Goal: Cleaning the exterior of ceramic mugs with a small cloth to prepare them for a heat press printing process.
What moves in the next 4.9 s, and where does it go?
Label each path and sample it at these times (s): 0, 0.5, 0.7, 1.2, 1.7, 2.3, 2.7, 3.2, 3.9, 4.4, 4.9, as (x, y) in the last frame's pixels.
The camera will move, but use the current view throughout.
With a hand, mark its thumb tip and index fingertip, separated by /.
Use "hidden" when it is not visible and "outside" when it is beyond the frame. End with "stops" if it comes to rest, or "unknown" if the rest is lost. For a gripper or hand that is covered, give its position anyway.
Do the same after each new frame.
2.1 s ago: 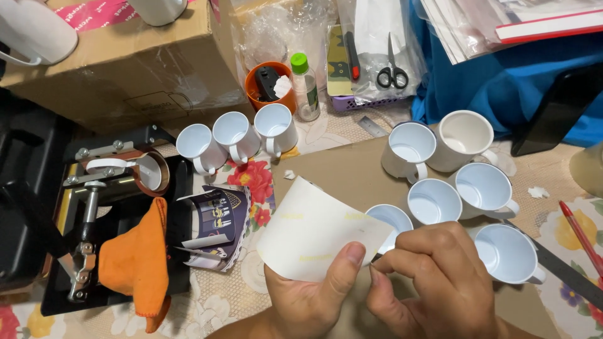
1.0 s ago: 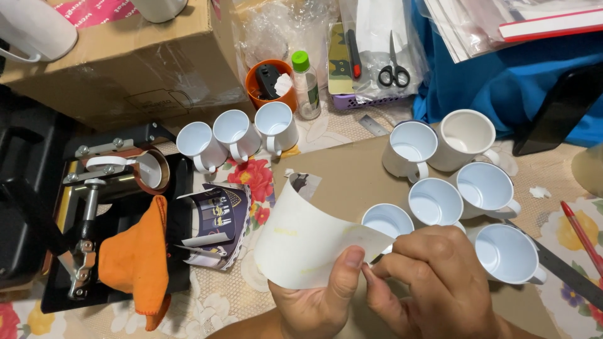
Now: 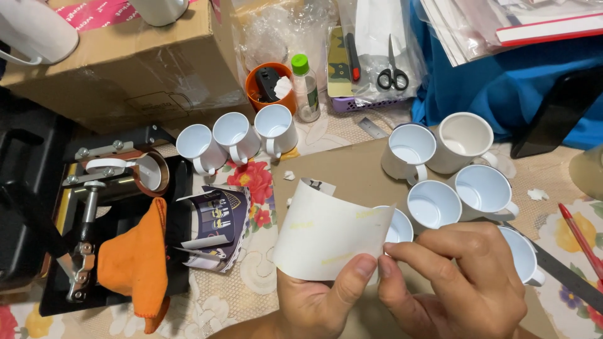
printed transfer paper sheet: (330, 232) (315, 252) (310, 256) (321, 251) (316, 266) (331, 238) (333, 228) (322, 225) (327, 234) (328, 233) (333, 229)
left hand: (364, 261)/(351, 215) (367, 262)/(336, 226) (371, 259)/(356, 250) (370, 267)/(362, 243) (379, 265)/(379, 268) (371, 263)/(358, 226) (366, 253)/(354, 219) (352, 247)/(334, 209) (365, 256)/(349, 221) (362, 253)/(341, 213) (360, 256)/(348, 222)
right hand: (385, 253)/(394, 248) (384, 248)/(380, 238) (388, 248)/(382, 238) (402, 248)/(399, 237) (383, 264)/(395, 251) (388, 255)/(401, 259) (392, 252)/(401, 254) (403, 247)/(406, 248) (392, 246)/(398, 252) (399, 247)/(400, 254) (409, 256)/(409, 245)

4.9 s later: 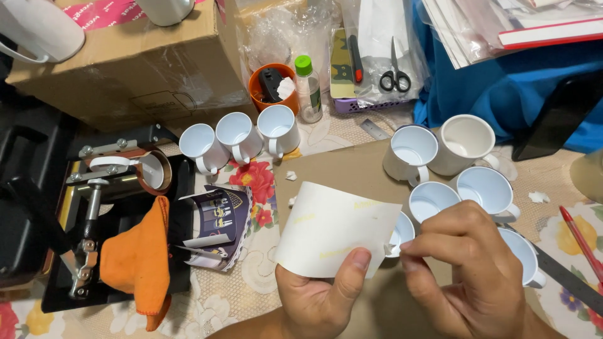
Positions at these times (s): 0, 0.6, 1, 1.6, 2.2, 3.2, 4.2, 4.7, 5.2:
printed transfer paper sheet: (334, 229) (351, 221) (345, 227) (350, 227) (350, 230) (344, 226) (251, 219) (233, 222) (213, 179)
small white paper scrap: (389, 249) (385, 255) (382, 259) (385, 264) (392, 269) (404, 261) (529, 198) (532, 195) hidden
left hand: (362, 256)/(349, 222) (368, 244)/(364, 227) (369, 255)/(365, 230) (367, 251)/(372, 234) (365, 250)/(371, 233) (361, 247)/(361, 226) (266, 235)/(253, 217) (251, 236)/(242, 220) (191, 225)/(191, 231)
right hand: (410, 256)/(411, 245) (402, 256)/(390, 247) (402, 258)/(394, 248) (403, 254)/(397, 260) (404, 244)/(401, 262) (425, 258)/(425, 260) (532, 198)/(535, 205) (538, 190)/(548, 186) unknown

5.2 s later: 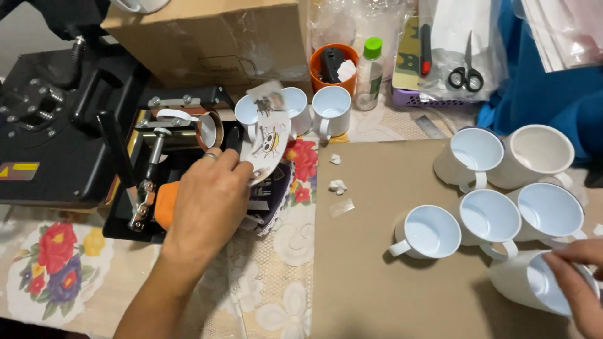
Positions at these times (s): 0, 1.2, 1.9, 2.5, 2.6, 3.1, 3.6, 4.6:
printed transfer paper sheet: (266, 141) (245, 187) stops
white ceramic mug: (428, 233) (428, 233) (428, 233) (428, 233) (428, 233) (417, 244) (409, 247) (411, 236)
small white cloth wad: (337, 186) (337, 186) (348, 185) (433, 296) (450, 288) (453, 214) (434, 218) (431, 250)
left hand: (237, 181)/(237, 186) (317, 190)/(314, 192) (342, 189)/(351, 182) (401, 280)/(398, 256) (399, 266)/(394, 239) (395, 232)/(382, 245) (402, 301)/(390, 203) (408, 288)/(397, 201)

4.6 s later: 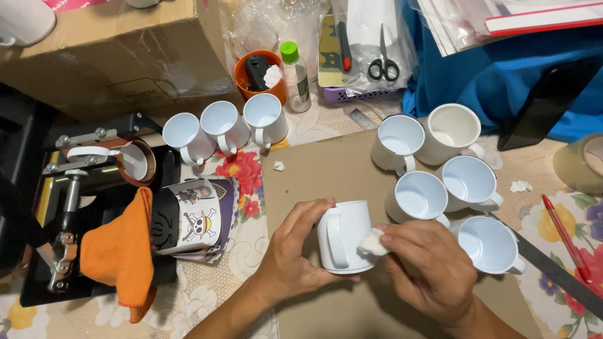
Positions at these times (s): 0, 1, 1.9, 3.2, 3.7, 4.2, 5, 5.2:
white ceramic mug: (346, 237) (328, 220) stops
small white cloth wad: (372, 244) (361, 233) stops
left hand: (358, 286)/(332, 204) (347, 251)/(305, 193) stops
right hand: (383, 254)/(385, 239) (512, 104)/outside (512, 126)/outside (523, 138)/(582, 91) (549, 119)/(575, 94) (548, 120)/(574, 94) (533, 133)/(576, 94) (525, 140)/(578, 97)

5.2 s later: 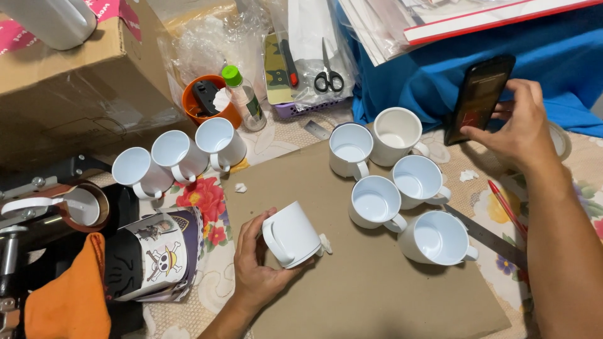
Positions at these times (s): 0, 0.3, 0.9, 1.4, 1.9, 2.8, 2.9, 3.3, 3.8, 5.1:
white ceramic mug: (292, 234) (291, 236) (292, 236) (291, 236) (290, 236) (278, 234) (279, 236) (299, 260) (302, 268) (302, 270)
small white cloth wad: (326, 244) (326, 244) (326, 244) (326, 244) (326, 244) (313, 252) (311, 253) (303, 258) (317, 280) (327, 299)
left hand: (314, 266)/(266, 213) (313, 266)/(266, 214) (313, 266)/(267, 214) (313, 266)/(267, 213) (312, 267)/(264, 215) (299, 259)/(245, 215) (299, 262)/(247, 218) (318, 290)/(281, 227) (319, 296)/(286, 235) (318, 302)/(292, 241)
right hand: (465, 132)/(501, 88) (465, 125)/(499, 87) (468, 126)/(499, 88) (485, 111)/(499, 86) (534, 120)/(541, 114) (333, 262)/(313, 247) (331, 258)/(321, 243) (324, 276)/(309, 262) (346, 309)/(322, 279) (347, 311)/(334, 298)

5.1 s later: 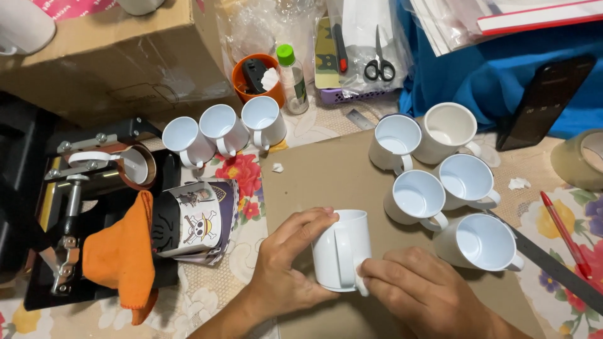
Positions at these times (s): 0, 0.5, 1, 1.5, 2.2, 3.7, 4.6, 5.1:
small white cloth wad: (362, 282) (360, 268) (357, 261) (362, 265) (370, 287) (366, 272) (385, 299) (351, 274)
left hand: (352, 284)/(335, 221) (353, 281)/(331, 222) (356, 282)/(332, 223) (359, 286)/(334, 225) (361, 288)/(341, 229) (361, 293)/(339, 229) (342, 291)/(315, 212) (351, 295)/(325, 219)
right hand: (385, 296)/(371, 281) (388, 300)/(366, 271) (386, 288)/(366, 264) (392, 288)/(373, 266) (389, 294)/(376, 286) (391, 288)/(374, 273) (392, 299)/(392, 287) (369, 293)/(362, 276)

